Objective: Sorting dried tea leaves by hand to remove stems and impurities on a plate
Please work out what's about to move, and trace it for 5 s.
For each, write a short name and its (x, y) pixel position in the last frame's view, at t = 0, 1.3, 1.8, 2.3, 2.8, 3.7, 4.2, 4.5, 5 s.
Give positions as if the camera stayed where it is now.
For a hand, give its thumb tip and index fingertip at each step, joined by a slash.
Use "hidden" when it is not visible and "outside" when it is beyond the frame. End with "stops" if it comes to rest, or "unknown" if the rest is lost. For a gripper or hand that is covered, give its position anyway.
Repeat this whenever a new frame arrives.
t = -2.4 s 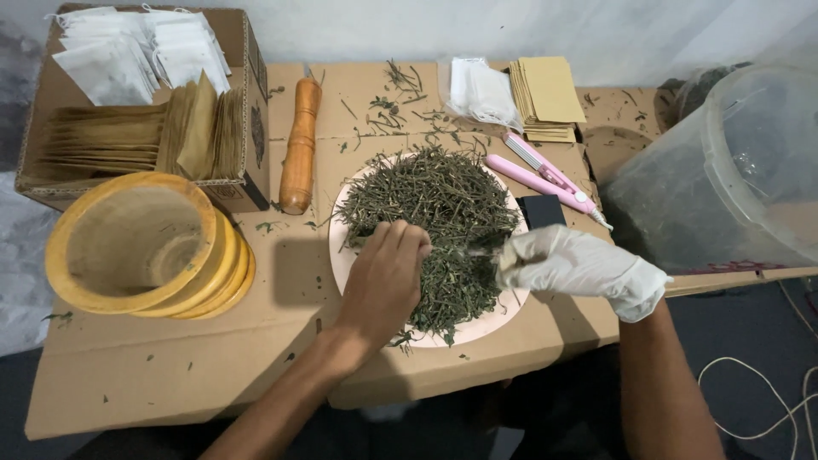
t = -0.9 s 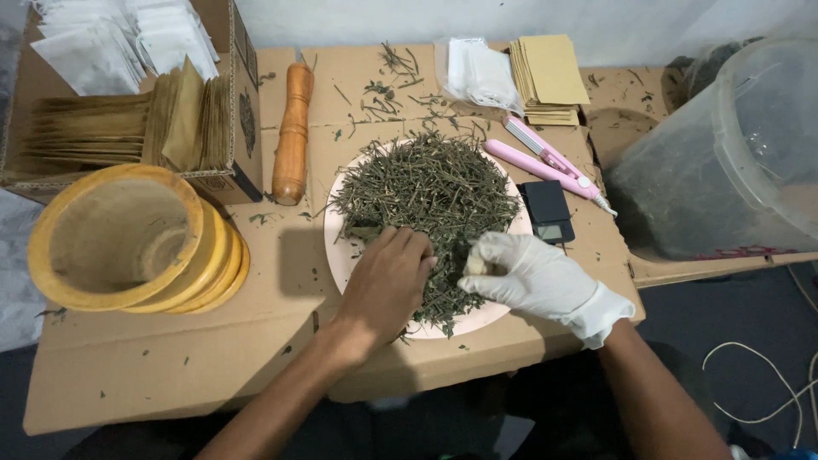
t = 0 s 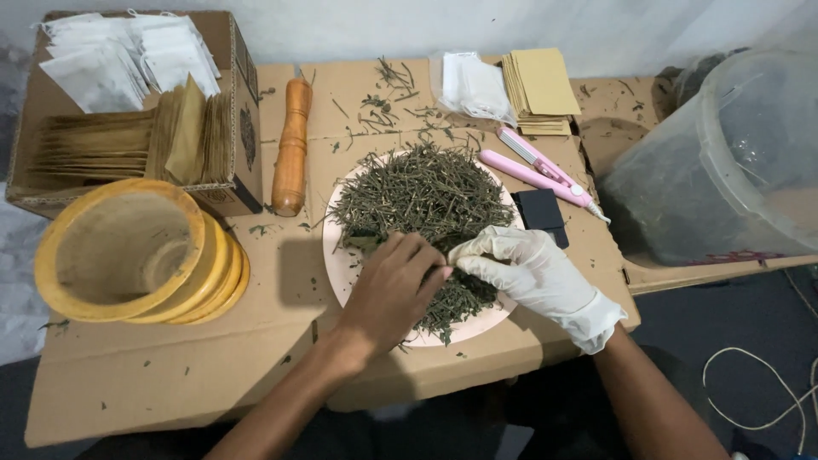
left hand: (450, 269)/(437, 273) (435, 301)/(425, 301) (422, 308)/(419, 303) (415, 297)/(440, 286) (445, 273)/(450, 273) (420, 314)/(424, 313) (417, 307)/(425, 296) (440, 291)/(444, 289) (443, 285)/(445, 276)
right hand: (458, 264)/(459, 259) (458, 316)/(467, 301) (474, 297)/(475, 301) (480, 259)/(475, 253) (467, 276)/(464, 258) (488, 196)/(486, 162) (463, 298)/(462, 288) (453, 293)/(460, 279) (473, 271)/(472, 259)

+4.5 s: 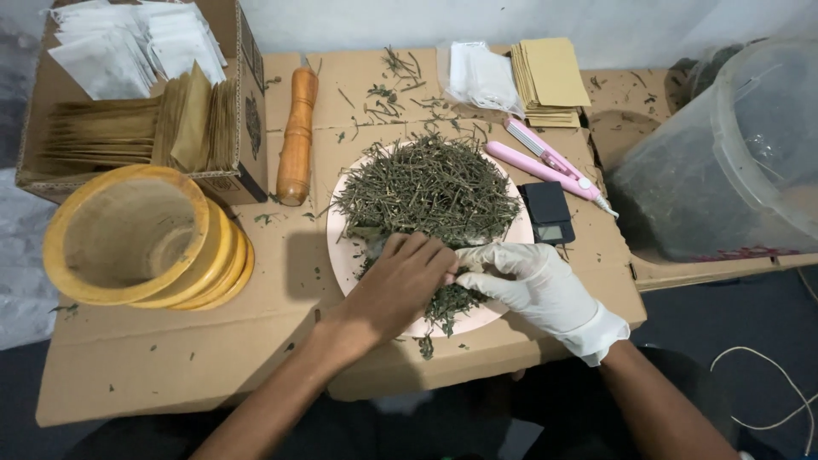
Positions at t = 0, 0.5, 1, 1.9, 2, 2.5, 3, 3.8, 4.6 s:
dried tea leaves: (452, 294) (461, 281) (460, 288) (460, 289) (460, 289) (464, 284) (467, 279) (457, 289) (458, 285)
left hand: (442, 282)/(446, 280) (445, 276)/(447, 267) (460, 269)/(461, 267) (451, 265)/(457, 265) (452, 267)/(459, 269) (454, 267)/(457, 267) (456, 268)/(458, 264) (454, 271)/(456, 268) (448, 264)/(455, 261)
right hand: (455, 283)/(462, 269) (475, 261)/(475, 249) (474, 259)/(470, 255) (472, 246)/(461, 249) (466, 260)/(459, 251) (463, 253)/(462, 243) (469, 243)/(463, 231) (471, 262)/(475, 256) (470, 283)/(460, 226)

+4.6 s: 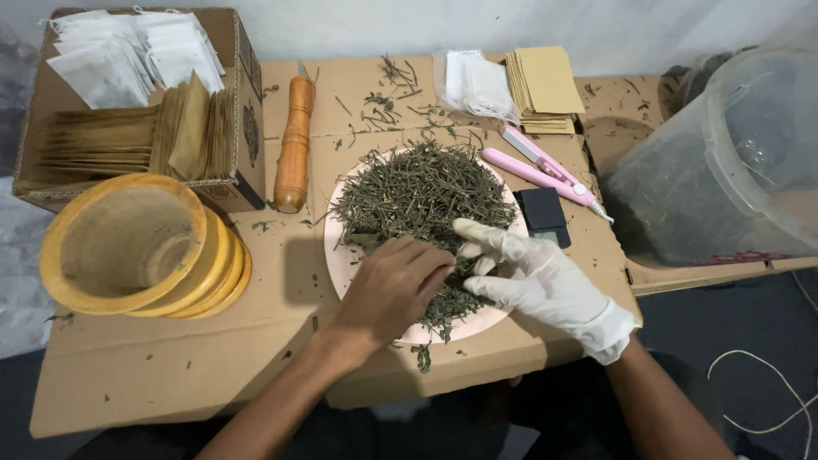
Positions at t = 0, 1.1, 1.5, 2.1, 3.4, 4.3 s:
dried tea leaves: (455, 291) (435, 275) (442, 288) (445, 290) (457, 283) (449, 293)
left hand: (445, 271)/(452, 267) (404, 229)/(408, 227) (403, 303)/(427, 287) (432, 270)/(435, 261) (407, 275)/(440, 269) (442, 270)/(444, 260)
right hand: (467, 289)/(457, 233) (433, 180)/(433, 165) (454, 265)/(446, 252) (454, 274)/(454, 264) (476, 251)/(470, 247) (445, 275)/(447, 253)

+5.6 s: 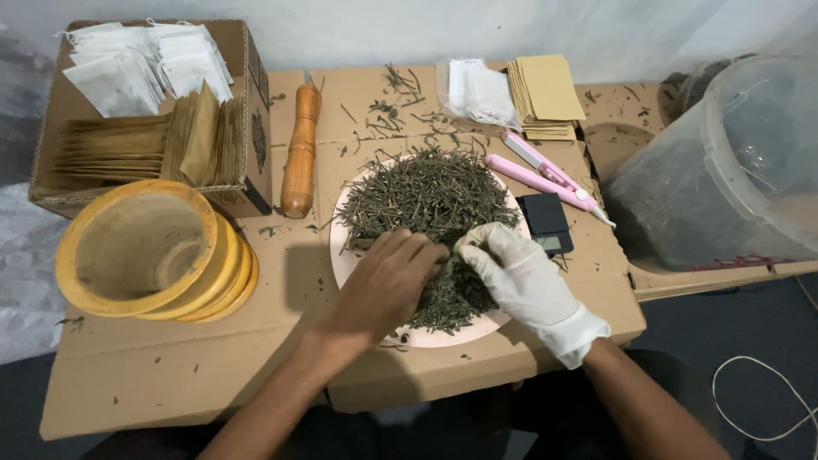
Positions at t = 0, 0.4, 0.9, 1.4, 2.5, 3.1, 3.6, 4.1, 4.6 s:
left hand: (432, 267)/(442, 262) (443, 271)/(445, 267) (448, 275)/(446, 272) (430, 276)/(446, 275) (448, 272)/(450, 261) (445, 275)/(451, 269) (411, 275)/(444, 268) (440, 263)/(450, 253) (451, 277)/(458, 249)
right hand: (461, 252)/(465, 247) (451, 288)/(450, 258) (467, 262)/(467, 254) (493, 234)/(497, 230) (454, 260)/(451, 246) (459, 271)/(461, 264) (461, 271)/(459, 266) (459, 292)/(452, 246) (469, 247)/(468, 241)

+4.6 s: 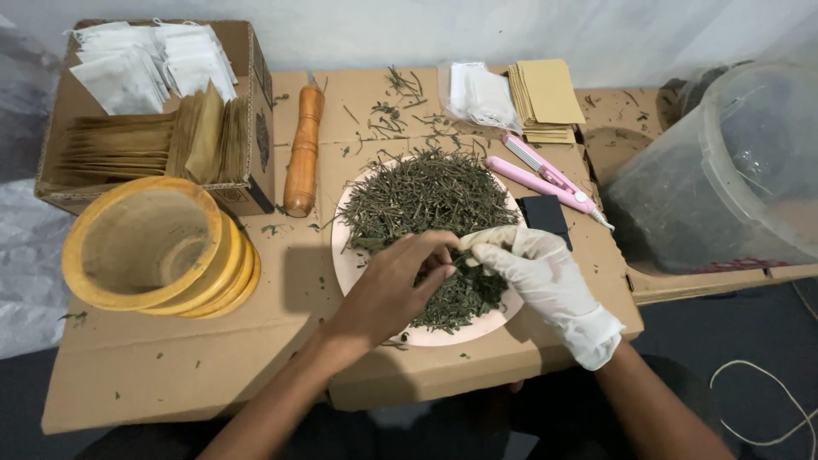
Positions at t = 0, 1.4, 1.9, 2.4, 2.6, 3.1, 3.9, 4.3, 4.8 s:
left hand: (451, 275)/(458, 249) (441, 270)/(444, 262) (437, 268)/(443, 260) (439, 251)/(436, 249) (447, 257)/(448, 257) (449, 268)/(460, 268) (461, 268)/(455, 254) (458, 261)/(456, 262) (452, 264)/(452, 274)
right hand: (469, 246)/(468, 240) (459, 275)/(464, 277) (466, 255)/(472, 263) (463, 282)/(467, 264) (457, 271)/(459, 256) (466, 265)/(474, 269) (468, 264)/(478, 271) (461, 286)/(467, 288) (465, 266)/(466, 270)

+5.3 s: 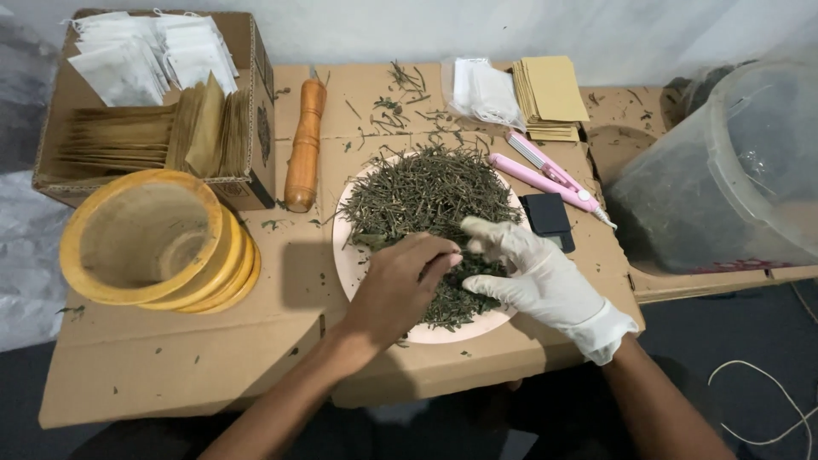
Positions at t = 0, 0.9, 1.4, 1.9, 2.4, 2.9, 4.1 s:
left hand: (449, 259)/(455, 257) (430, 270)/(427, 259) (432, 271)/(428, 267) (433, 269)/(430, 263) (451, 260)/(455, 236) (444, 246)/(442, 248) (448, 259)/(457, 259)
right hand: (466, 285)/(462, 237) (464, 282)/(461, 265) (464, 284)/(464, 283) (451, 264)/(453, 254) (464, 261)/(466, 253) (474, 258)/(472, 256) (471, 269)/(468, 266)

